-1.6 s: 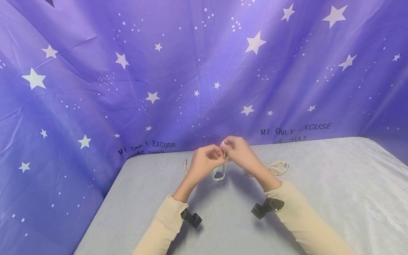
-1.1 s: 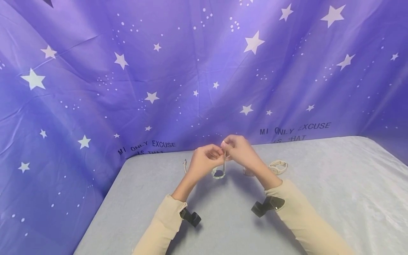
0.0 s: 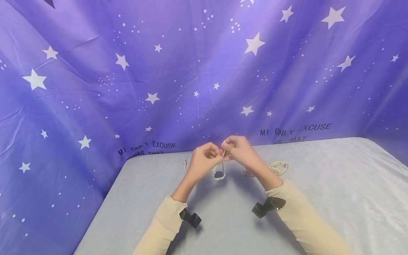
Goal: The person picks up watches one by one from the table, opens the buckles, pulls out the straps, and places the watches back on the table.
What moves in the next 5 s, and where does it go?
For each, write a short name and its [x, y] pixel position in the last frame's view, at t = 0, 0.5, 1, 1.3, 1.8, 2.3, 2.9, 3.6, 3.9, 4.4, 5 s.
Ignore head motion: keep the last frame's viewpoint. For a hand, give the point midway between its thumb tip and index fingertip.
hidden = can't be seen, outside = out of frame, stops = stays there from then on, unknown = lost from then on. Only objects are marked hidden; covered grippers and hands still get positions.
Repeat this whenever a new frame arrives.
pale mint green watch: [219, 170] [221, 169] [219, 170] [220, 168] [221, 165] [218, 161] stops
left hand: [223, 157] [226, 156] [225, 158] [224, 156] [223, 152] [220, 149] stops

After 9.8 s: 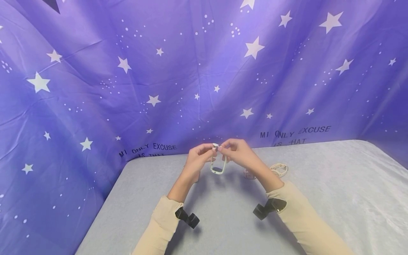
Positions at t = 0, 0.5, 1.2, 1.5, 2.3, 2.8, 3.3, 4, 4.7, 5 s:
pale mint green watch: [218, 162] [218, 163] [218, 162] [217, 163] [218, 161] [218, 161] [218, 161] [213, 162] [213, 170] [213, 172]
left hand: [218, 150] [219, 150] [218, 149] [217, 149] [215, 147] [212, 145] [211, 145] [208, 146] [210, 157] [210, 161]

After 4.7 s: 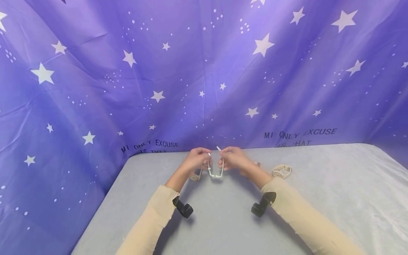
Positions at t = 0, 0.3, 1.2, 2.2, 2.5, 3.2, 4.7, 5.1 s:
pale mint green watch: [216, 169] [216, 170] [213, 169] [214, 166] [214, 167] [214, 166] [212, 158] [212, 158]
left hand: [213, 156] [213, 159] [212, 158] [209, 160] [209, 160] [209, 156] [232, 152] [242, 159]
right hand: [223, 154] [222, 156] [219, 157] [218, 158] [219, 158] [220, 157] [247, 134] [264, 144]

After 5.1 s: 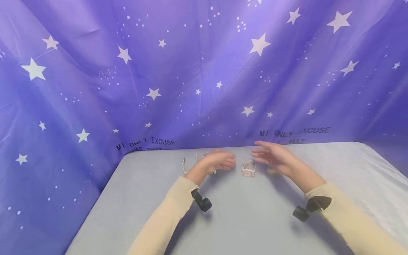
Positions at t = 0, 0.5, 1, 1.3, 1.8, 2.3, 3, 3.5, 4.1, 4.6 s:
pink watch: [249, 169] [249, 169] [249, 169] [248, 166] [247, 165] [247, 167] [242, 162] [237, 160] stops
left hand: [237, 157] [242, 158] [242, 158] [243, 159] [243, 163] [250, 169] [243, 163] [238, 163] stops
right hand: [259, 142] [261, 150] [262, 155] [261, 155] [259, 156] [253, 161] [247, 162] [242, 158] stops

